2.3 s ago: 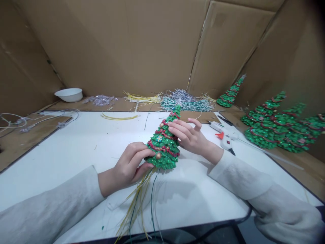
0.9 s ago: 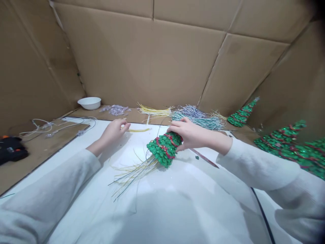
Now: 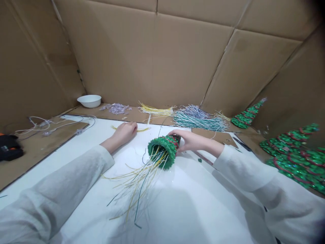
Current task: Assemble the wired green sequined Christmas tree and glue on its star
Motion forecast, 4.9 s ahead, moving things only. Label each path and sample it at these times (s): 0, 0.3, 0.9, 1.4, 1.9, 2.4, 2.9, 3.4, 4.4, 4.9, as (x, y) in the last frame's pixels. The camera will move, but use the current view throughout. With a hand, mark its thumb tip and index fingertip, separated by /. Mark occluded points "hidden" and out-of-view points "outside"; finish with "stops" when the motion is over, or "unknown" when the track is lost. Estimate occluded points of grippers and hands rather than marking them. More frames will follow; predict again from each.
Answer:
yellow and white wire pair: hidden hidden hidden (144, 107) (166, 96) (181, 111) (168, 113) (168, 116) (166, 118) (166, 121)
loose yellow wire: (138, 130) (137, 122) (136, 119) (135, 120) (134, 121) (141, 119) stops
left hand: (139, 130)/(136, 129) (134, 121)/(134, 121) (132, 119)/(132, 121) (133, 120)/(133, 122) (131, 122)/(133, 123) (138, 103)/(149, 110) (155, 126)/(155, 141) (149, 124)/(149, 133) (151, 122)/(148, 129) (151, 127)/(148, 134)
right hand: (176, 153)/(168, 138) (179, 155)/(168, 134) (157, 115)/(152, 108) (152, 109)/(153, 112) (186, 92)/(188, 98) (202, 99)/(201, 110) (188, 107)/(188, 116) (190, 108)/(188, 116) (189, 114)/(188, 117) (189, 115)/(188, 117)

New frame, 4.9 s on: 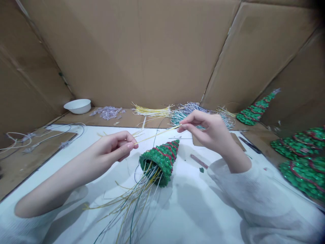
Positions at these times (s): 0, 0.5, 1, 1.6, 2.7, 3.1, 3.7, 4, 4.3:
yellow and white wire pair: (156, 135) (156, 133) (155, 139) (144, 154) (150, 151) stops
left hand: (136, 145)/(134, 152) (135, 144)/(132, 151) (136, 151)/(126, 160) (149, 145)/(149, 161) (149, 147)/(148, 159) (150, 148)/(147, 161) (150, 147)/(144, 162) (149, 147)/(145, 157) (146, 147)/(138, 159)
right hand: (184, 125)/(183, 129) (184, 124)/(184, 127) (184, 126)/(186, 130) (165, 144)/(165, 146) (165, 147)/(165, 150) (164, 147)/(164, 149) (163, 149)/(163, 151) (165, 144)/(166, 147) (163, 148)/(163, 151)

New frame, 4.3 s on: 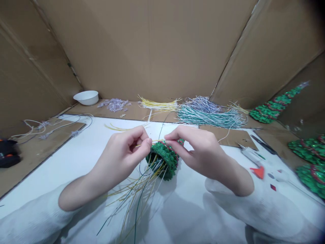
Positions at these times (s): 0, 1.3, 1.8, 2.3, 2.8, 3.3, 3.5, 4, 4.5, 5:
green sequined Christmas tree with wires: (164, 158) (164, 158) (164, 158) (170, 155) (170, 154) (170, 154) (171, 154) (164, 152) (155, 148) (152, 150)
yellow and white wire pair: (157, 141) (172, 132) (173, 141) (187, 139) (186, 135) (185, 138) (186, 139) (188, 142) (171, 149) (163, 156)
left hand: (152, 139)/(144, 151) (155, 143)/(153, 149) (163, 148)/(162, 153) (161, 154)/(155, 167) (166, 155)/(165, 163) (169, 148)/(168, 157) (172, 150)/(163, 160) (155, 160)/(139, 182) (152, 166)/(147, 167) (152, 169)/(145, 165)
right hand: (170, 141)/(169, 144) (194, 125)/(193, 131) (185, 138)/(184, 145) (195, 139)/(194, 145) (196, 136)/(190, 140) (194, 139)/(188, 143) (195, 140)/(189, 144) (196, 144)/(193, 149) (178, 152)/(172, 155) (165, 157)/(166, 162)

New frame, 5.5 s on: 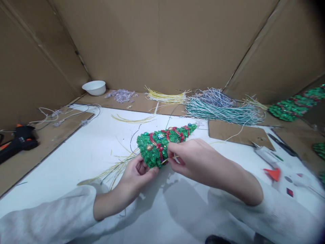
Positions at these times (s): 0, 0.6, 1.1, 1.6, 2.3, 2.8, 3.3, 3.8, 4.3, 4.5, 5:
green sequined Christmas tree with wires: (161, 144) (164, 144) (161, 146) (163, 147) stops
yellow and white wire pair: (170, 157) (169, 158) (173, 146) (177, 146) (175, 149) (174, 148) (176, 148) stops
left hand: (161, 168)/(157, 159) (159, 162)/(159, 154) (163, 152)/(160, 153) (169, 151)/(161, 154) (172, 154)/(166, 162) (172, 155)/(164, 164) (171, 153)/(165, 162) (172, 154)/(163, 162) (169, 153)/(159, 161) (170, 155)/(160, 164) (169, 155)/(160, 163)
right hand: (173, 157)/(176, 161) (174, 158)/(174, 160) (174, 146)/(175, 151) (177, 147)/(179, 153) (178, 148)/(180, 153) (178, 147)/(182, 155) (183, 148)/(185, 154) (179, 149)/(184, 153) (187, 144)/(191, 151) (187, 143)/(190, 150) (188, 146)/(192, 152)

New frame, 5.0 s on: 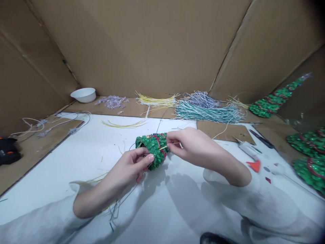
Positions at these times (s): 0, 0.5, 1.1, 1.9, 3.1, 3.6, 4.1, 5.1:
left hand: (157, 156)/(149, 164) (158, 155)/(150, 163) (155, 156)/(152, 163) (158, 156)/(157, 162) stops
right hand: (174, 145)/(178, 151) (170, 145)/(174, 151) (165, 147)/(169, 153) (169, 147)/(172, 153) (169, 146)/(176, 153) (174, 146)/(179, 151) (169, 150)/(173, 153) (169, 146)/(174, 153)

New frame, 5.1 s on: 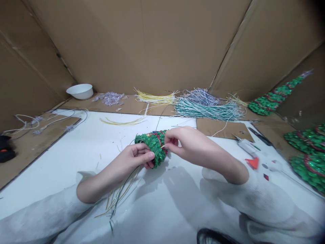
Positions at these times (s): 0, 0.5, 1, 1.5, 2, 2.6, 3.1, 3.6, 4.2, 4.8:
left hand: (157, 153)/(156, 157) (157, 154)/(155, 160) (157, 153)/(158, 155) (157, 153)/(155, 159) (157, 153)/(153, 159) (156, 153)/(152, 159) stops
right hand: (169, 144)/(174, 150) (169, 146)/(171, 150) (167, 145)/(170, 151) (166, 144)/(167, 150) (163, 144)/(163, 147) (159, 145)/(163, 145) (160, 148)/(164, 148) (159, 150)/(164, 147) (160, 150)/(165, 148) (162, 159)/(160, 140)

